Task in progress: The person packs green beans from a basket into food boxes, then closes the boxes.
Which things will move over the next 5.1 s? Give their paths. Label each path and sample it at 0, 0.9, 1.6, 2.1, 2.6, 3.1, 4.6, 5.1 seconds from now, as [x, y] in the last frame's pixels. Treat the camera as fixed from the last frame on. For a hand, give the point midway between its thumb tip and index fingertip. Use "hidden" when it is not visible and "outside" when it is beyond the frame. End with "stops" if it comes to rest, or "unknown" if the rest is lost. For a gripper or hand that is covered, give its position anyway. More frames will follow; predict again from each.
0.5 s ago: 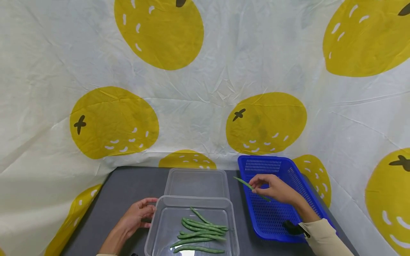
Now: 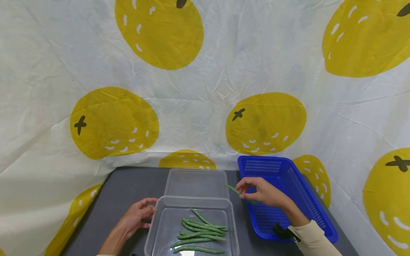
green bean: [241, 194] [213, 211] [208, 224] stops
translucent plastic box lid: [197, 184] [197, 184] [197, 184] [197, 184] [197, 184] [197, 184] [194, 178] [194, 175]
left hand: [160, 206] [161, 205] [161, 206] [161, 206] [160, 197] [166, 183] [160, 173] [161, 172]
right hand: [243, 195] [217, 213] [207, 220] [211, 215] [223, 185] [228, 178] [229, 174] [232, 172]

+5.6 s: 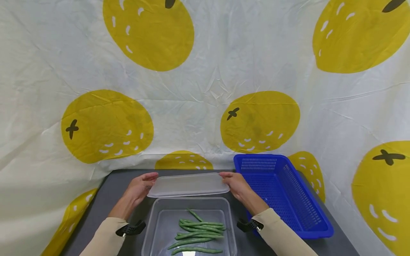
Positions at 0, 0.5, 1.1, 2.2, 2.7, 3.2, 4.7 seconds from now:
translucent plastic box lid: [188, 185] [189, 195] [188, 214] [191, 226] [190, 225] stops
left hand: [159, 180] [157, 183] [158, 193] [158, 205] [160, 203] [160, 200] [156, 209]
right hand: [225, 178] [227, 177] [226, 192] [230, 204] [228, 201] [228, 199] [221, 214]

